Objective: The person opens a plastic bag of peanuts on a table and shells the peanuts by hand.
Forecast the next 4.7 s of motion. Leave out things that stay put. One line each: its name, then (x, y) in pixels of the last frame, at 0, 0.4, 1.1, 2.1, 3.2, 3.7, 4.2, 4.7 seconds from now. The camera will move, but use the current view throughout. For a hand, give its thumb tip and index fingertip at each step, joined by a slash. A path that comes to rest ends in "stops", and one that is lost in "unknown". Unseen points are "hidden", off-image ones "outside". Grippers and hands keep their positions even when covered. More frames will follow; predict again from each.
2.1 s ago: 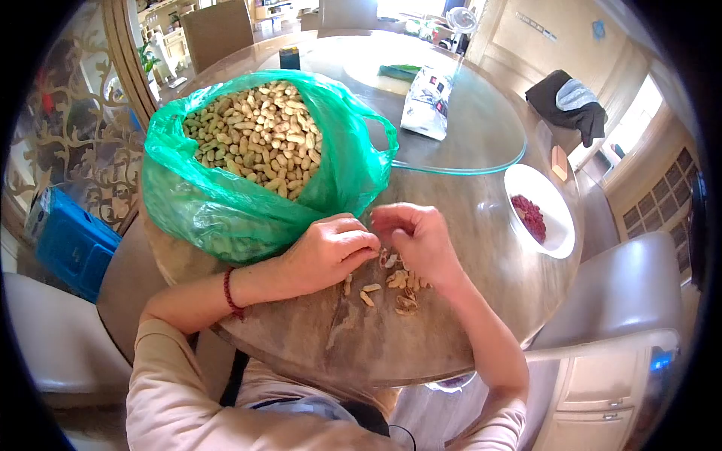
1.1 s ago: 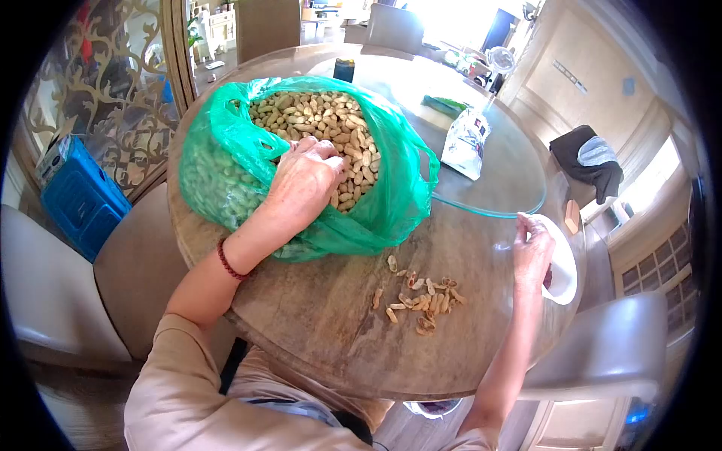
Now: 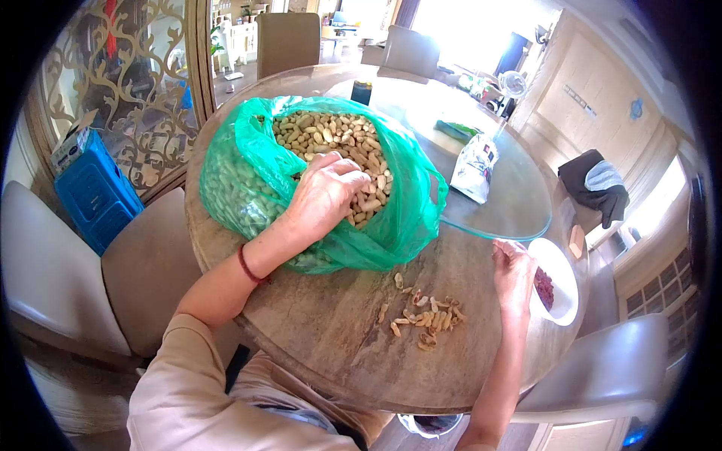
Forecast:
tan peanut pod: hidden hidden hidden (421, 272) (413, 285) (414, 283) (411, 285) (420, 268)
left hand: (355, 194)/(363, 186) (371, 212)/(371, 196) (370, 229)/(367, 222) (418, 282)/(433, 259) (409, 301)/(425, 274) (408, 295)/(419, 272) (409, 288)/(419, 280) (408, 277)/(424, 259)
right hand: (499, 248)/(498, 243) (498, 250)/(496, 242) (496, 252)/(495, 242) (423, 278)/(424, 262) (415, 291)/(417, 288) (413, 288)/(417, 287) (410, 286)/(406, 282) (426, 267)/(414, 259)

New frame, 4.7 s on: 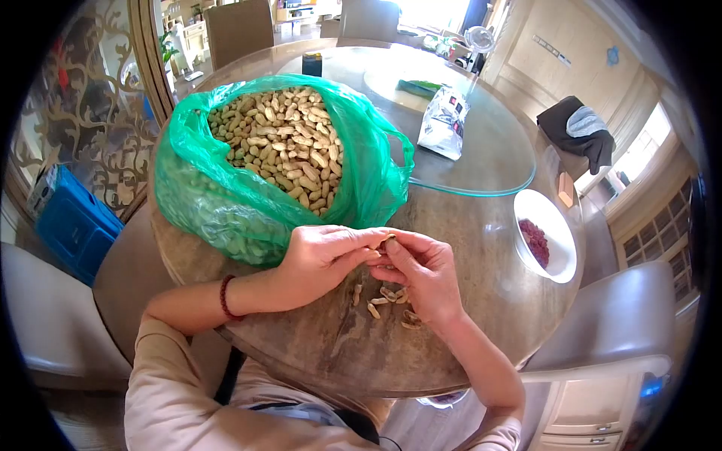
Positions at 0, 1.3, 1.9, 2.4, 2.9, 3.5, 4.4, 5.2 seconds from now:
tan peanut pod: hidden hidden hidden hidden (378, 233) (386, 247) (384, 255) (383, 243)
left hand: (371, 254)/(385, 232) (377, 269)/(393, 250) (303, 171)/(309, 155) (303, 181)/(311, 170) (366, 242)/(373, 228) (377, 258)/(391, 228) (381, 269)/(395, 243) (372, 246)/(384, 229)
right hand: (392, 240)/(378, 232) (471, 230)/(460, 199) (545, 219)/(545, 211) (501, 203)/(498, 198) (392, 251)/(394, 231) (387, 253)/(385, 238) (385, 255)/(385, 254) (393, 243)/(384, 241)

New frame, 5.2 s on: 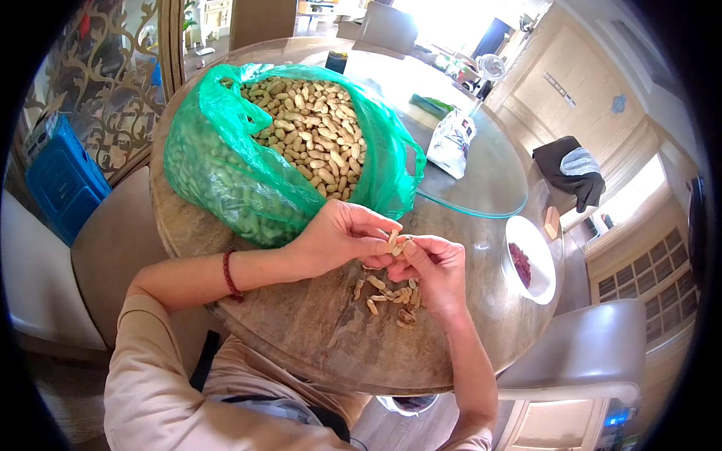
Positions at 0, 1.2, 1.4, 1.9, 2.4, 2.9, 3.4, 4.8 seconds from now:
tan peanut pod: hidden hidden hidden (382, 214) (393, 265) (397, 265) (398, 254) hidden
left hand: (388, 244)/(400, 230) (343, 179)/(347, 170) (344, 182)/(341, 177) (370, 209)/(376, 205) (385, 263)/(393, 257) (393, 274)/(393, 257) (384, 257)/(388, 250) (344, 206)/(342, 192)
right hand: (405, 244)/(396, 241) (413, 261)/(414, 256) (412, 259)/(413, 256) (421, 244)/(417, 239) (392, 269)/(390, 265) (390, 262)/(395, 266) (408, 246)/(397, 241) (420, 258)/(417, 251)

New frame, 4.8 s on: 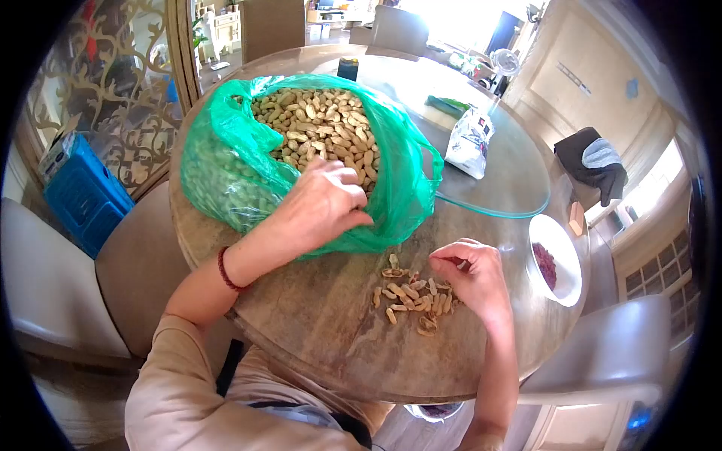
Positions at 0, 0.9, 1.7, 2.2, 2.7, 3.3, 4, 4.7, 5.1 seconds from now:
left hand: (359, 214)/(356, 200) (351, 200)/(354, 196) (348, 195)/(352, 189) (404, 271)/(407, 264) (402, 277)/(404, 270) (398, 281)/(401, 270) (407, 278)/(400, 263) (404, 287)/(413, 252) (412, 283)/(419, 265)
right hand: (440, 264)/(437, 257) (437, 263)/(435, 255) (437, 259)/(436, 252) (408, 278)/(411, 260) (412, 275)/(412, 264) (416, 276)/(414, 263) (426, 288)/(420, 290) (412, 276)/(407, 270) (413, 275)/(411, 269)

